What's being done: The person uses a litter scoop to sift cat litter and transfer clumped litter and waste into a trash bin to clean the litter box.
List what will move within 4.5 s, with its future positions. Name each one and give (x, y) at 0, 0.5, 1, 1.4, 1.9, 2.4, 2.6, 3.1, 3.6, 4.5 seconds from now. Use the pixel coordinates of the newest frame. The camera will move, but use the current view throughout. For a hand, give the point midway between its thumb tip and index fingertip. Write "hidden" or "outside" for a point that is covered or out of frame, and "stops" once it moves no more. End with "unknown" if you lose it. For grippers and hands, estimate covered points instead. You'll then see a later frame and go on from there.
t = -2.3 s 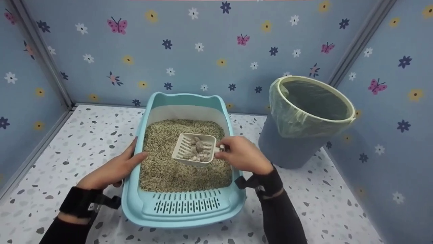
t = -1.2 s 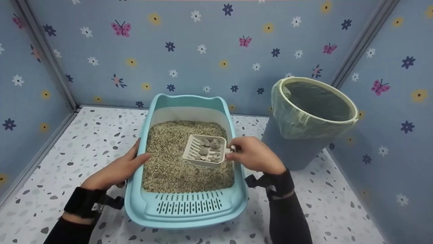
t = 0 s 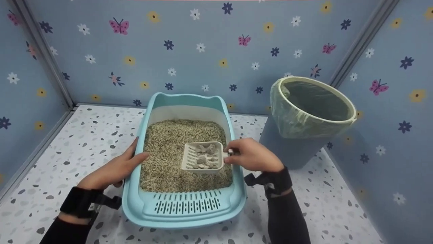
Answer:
beige slotted litter scoop: (206, 157) (204, 153) (203, 150) (205, 146) (215, 133) (230, 113) (249, 97) (285, 83) (307, 86) (312, 93)
grey litter clumps: (208, 155) (203, 151) (203, 149) (207, 144) (217, 132) (232, 111) (251, 96) (287, 83) (311, 87) (308, 95)
right hand: (220, 156) (216, 153) (215, 151) (219, 147) (230, 134) (247, 116) (265, 105) (297, 95) (317, 97) (329, 104)

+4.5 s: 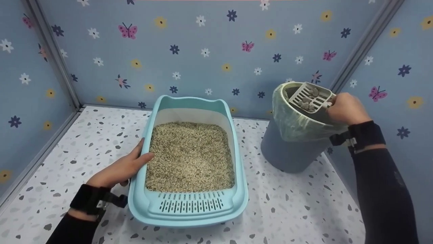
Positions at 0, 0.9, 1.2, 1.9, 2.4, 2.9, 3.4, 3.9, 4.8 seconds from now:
beige slotted litter scoop: (313, 99) (313, 101) (311, 98) (316, 93) (299, 81) (248, 95) (217, 118) (202, 137) (189, 153)
right hand: (329, 109) (331, 108) (329, 105) (331, 105) (310, 96) (263, 106) (234, 122) (214, 135) (203, 161)

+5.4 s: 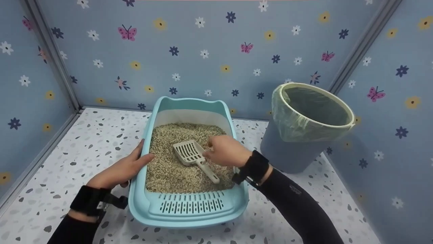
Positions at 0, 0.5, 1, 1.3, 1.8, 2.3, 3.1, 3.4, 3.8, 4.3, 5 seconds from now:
left hand: (145, 141) (145, 141) (146, 141) (142, 141) (146, 153) (146, 149) (142, 156) (140, 154) (138, 149) (127, 159) (126, 147)
right hand: (202, 151) (233, 136) (232, 142) (230, 144) (230, 144) (233, 149) (235, 139) (235, 142) (238, 151) (241, 141) (247, 151)

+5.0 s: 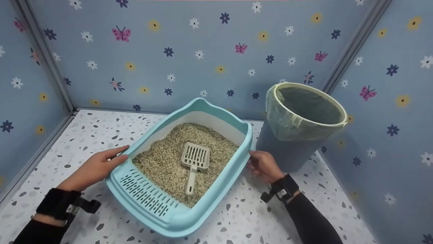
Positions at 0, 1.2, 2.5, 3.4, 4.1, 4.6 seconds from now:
left hand: (121, 149) (119, 155) (122, 164) (122, 162) (124, 153) (118, 158)
right hand: (243, 151) (252, 156) (251, 151) unknown

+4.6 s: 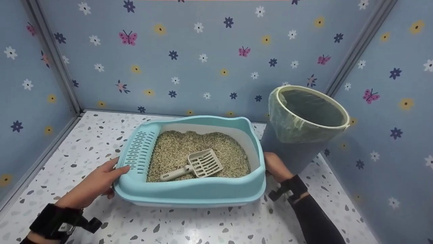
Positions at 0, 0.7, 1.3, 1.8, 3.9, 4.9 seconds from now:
left hand: (122, 158) (123, 156) (124, 156) (128, 160) (145, 152) (148, 149)

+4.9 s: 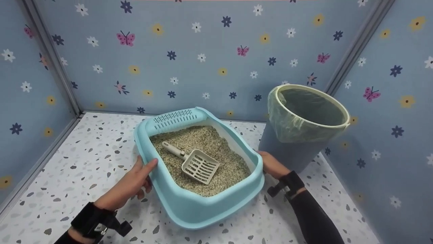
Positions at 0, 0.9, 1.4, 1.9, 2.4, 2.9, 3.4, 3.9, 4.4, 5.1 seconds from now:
beige slotted litter scoop: (198, 165) (198, 165) (198, 165) (198, 165) (198, 165) (198, 165) (195, 169) (196, 172) (198, 170) (201, 145)
right hand: (244, 154) (241, 161) (238, 161) (241, 168) (244, 167) (213, 140) (187, 148) (182, 157) (187, 151) (208, 131)

